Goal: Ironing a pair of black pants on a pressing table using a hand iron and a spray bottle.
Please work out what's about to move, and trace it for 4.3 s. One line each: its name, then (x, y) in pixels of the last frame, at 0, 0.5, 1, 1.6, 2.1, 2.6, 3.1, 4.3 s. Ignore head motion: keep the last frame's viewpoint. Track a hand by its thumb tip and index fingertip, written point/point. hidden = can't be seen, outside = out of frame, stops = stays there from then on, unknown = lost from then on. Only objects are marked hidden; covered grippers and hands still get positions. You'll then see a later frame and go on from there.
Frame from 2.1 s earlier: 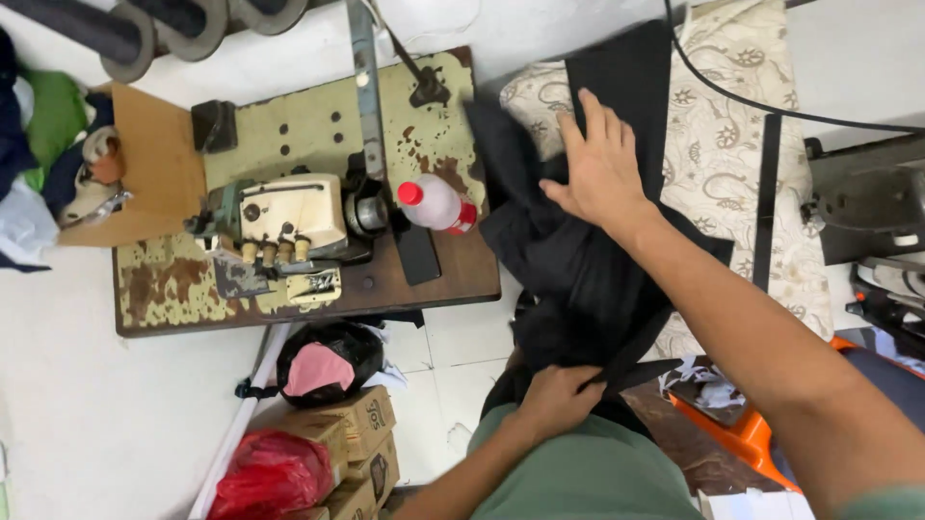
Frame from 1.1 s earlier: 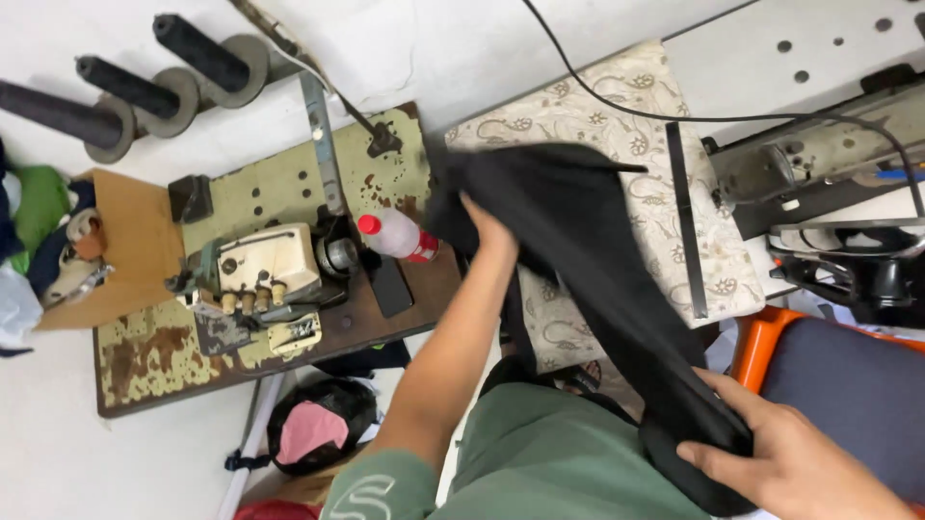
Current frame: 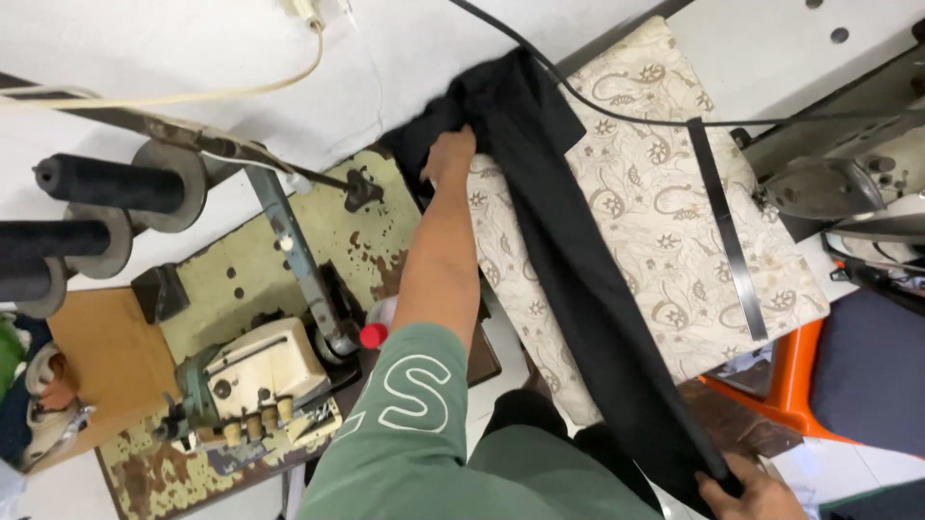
black pants: (571, 246) (553, 244) (556, 245) (561, 268) (583, 270) (550, 236) (536, 201) (542, 198)
left hand: (463, 126)/(458, 148) (478, 119)/(465, 135) (478, 128)/(440, 126) (638, 398)/(641, 380) (671, 484)/(674, 483) (499, 281)/(507, 269) (477, 175)/(482, 174) (445, 169)/(442, 166)
right hand: (701, 478)/(705, 470) (664, 445)/(680, 427) (649, 381)/(666, 388) (658, 425)/(642, 364) (740, 469)/(703, 445) (615, 310)/(608, 311) (528, 149)/(530, 147) (589, 113)/(573, 89)

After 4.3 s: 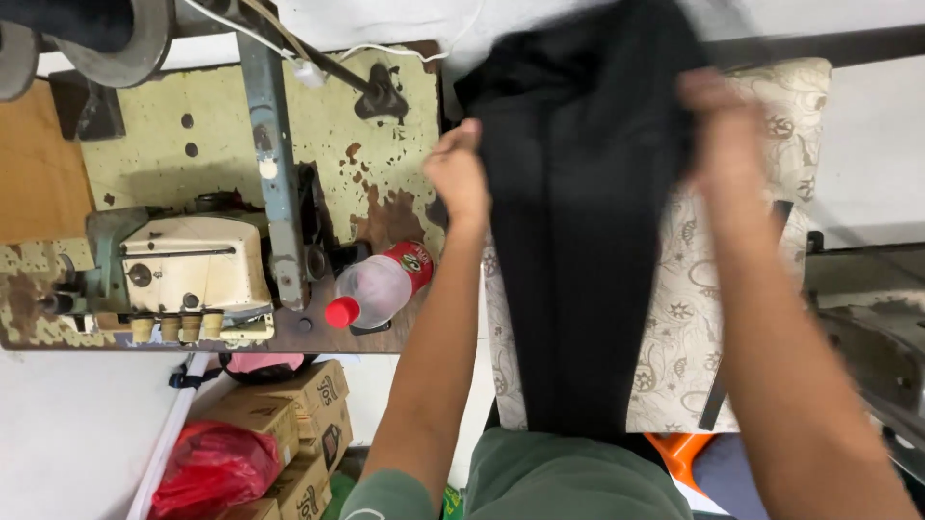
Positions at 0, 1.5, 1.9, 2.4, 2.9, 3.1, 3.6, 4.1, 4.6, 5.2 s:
black pants: (578, 202) (581, 278) (578, 290) (576, 246) stops
clear plastic bottle with red cap and label: (380, 286) (380, 286) (380, 286) (380, 286) (554, 317) (612, 293) (601, 226) (607, 249) (616, 304) (620, 356)
left hand: (492, 123)/(490, 117) (530, 405)/(531, 407) (537, 420)/(523, 418) (456, 377)/(399, 364) (570, 360)/(526, 288) (522, 213)/(530, 189) (521, 162)/(539, 143) (517, 185)/(544, 172) (526, 221)/(544, 218) (533, 275)/(549, 275)
right hand: (682, 136)/(683, 100) (631, 442)/(646, 451) (622, 450)/(636, 450) (624, 464)/(636, 462) (538, 391)/(580, 296) (570, 330)/(619, 269) (565, 243)/(609, 206) (579, 266)/(619, 226) (589, 316)/(625, 277) (600, 373)/(633, 330)

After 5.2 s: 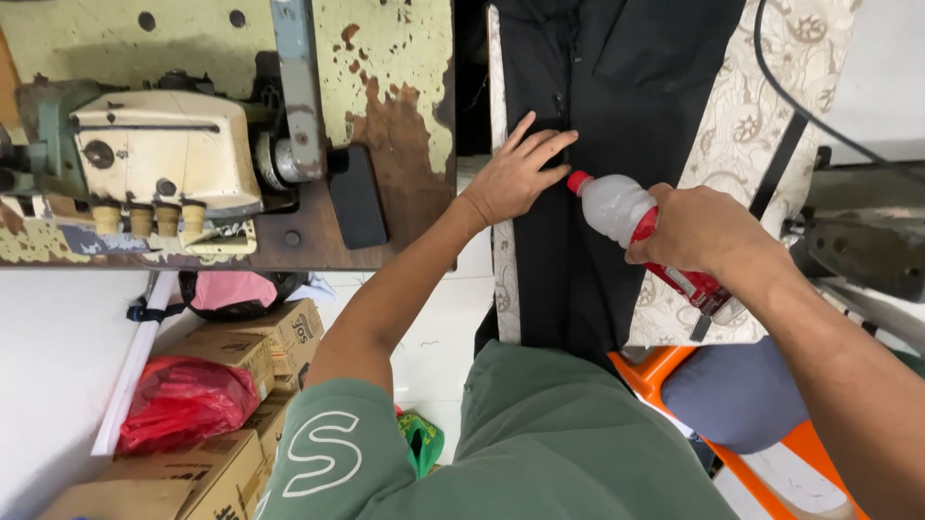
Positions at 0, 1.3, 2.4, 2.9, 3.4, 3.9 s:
clear plastic bottle with red cap and label: (647, 238) (650, 378) (392, 234) stops
left hand: (547, 170)/(565, 169) (563, 311)/(573, 303) (550, 367)/(564, 358) (515, 99)/(497, 78) outside outside
right hand: (624, 258)/(657, 218) (634, 402)/(650, 347) (380, 282)/(397, 208) (641, 171)/(689, 138) (676, 59)/(708, 22) (671, 76)/(700, 41)

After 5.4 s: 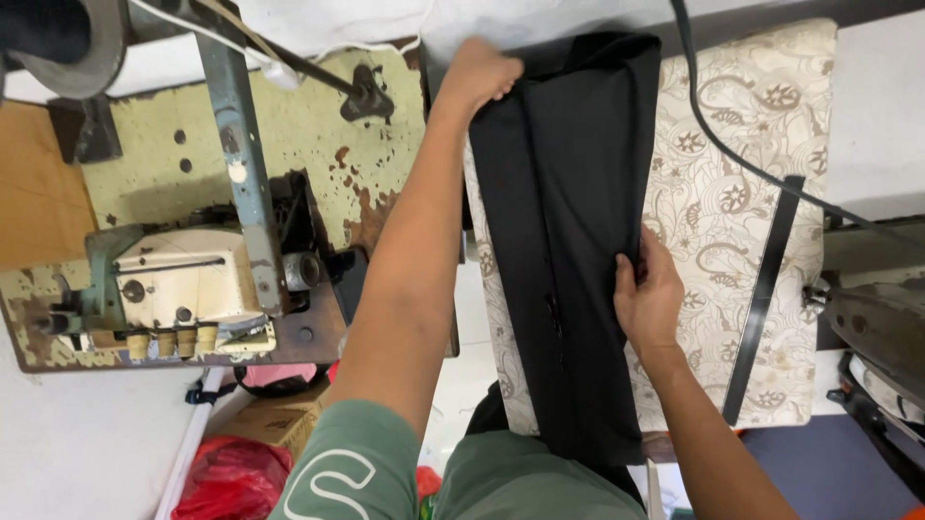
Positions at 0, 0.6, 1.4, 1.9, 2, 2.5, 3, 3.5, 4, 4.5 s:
black pants: (567, 238) (567, 228) (569, 283) (568, 317) (578, 325) (585, 279) (562, 258) (563, 238) (572, 251) (579, 333)
left hand: (512, 75)/(500, 83) (524, 71)/(522, 71) (519, 277)/(505, 262) (575, 444)/(574, 434) (580, 473)/(575, 464) (536, 119)/(532, 126) (518, 86)/(516, 92) (507, 80)/(506, 89) (525, 200)/(521, 169) (564, 435)/(564, 418)
right hand: (624, 256)/(640, 221) (622, 234)/(638, 203) (625, 400)/(629, 369) (629, 438)/(616, 424) (631, 460)/(620, 442) (608, 443)/(623, 445) (567, 226)/(561, 214) (520, 112)/(540, 96) (558, 337)/(563, 302) (633, 438)/(621, 418)

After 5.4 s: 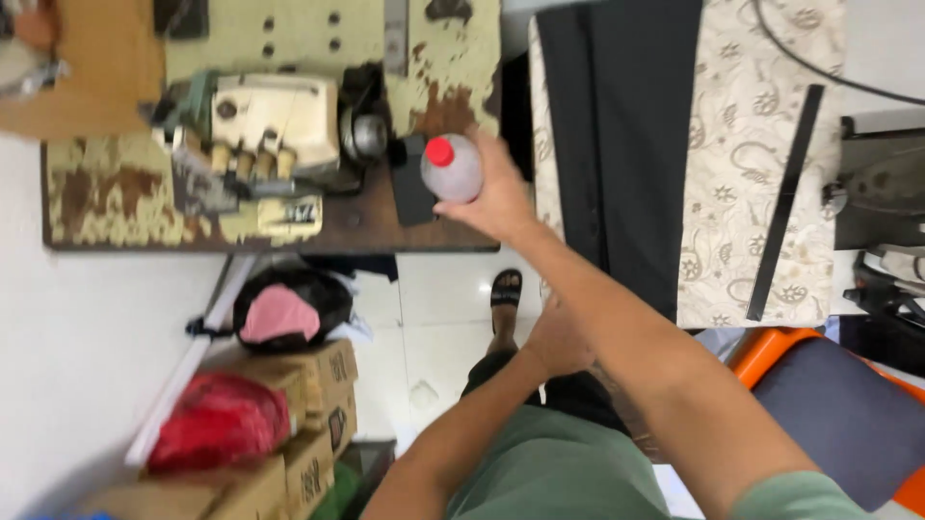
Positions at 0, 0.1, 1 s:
clear plastic bottle with red cap and label: (451, 168) (439, 167) (635, 435)
left hand: (600, 335)/(603, 321) (593, 331)/(595, 323) (583, 315)/(609, 315)
right hand: (439, 213)/(473, 138) (429, 212)/(457, 147) (611, 413)/(633, 404)

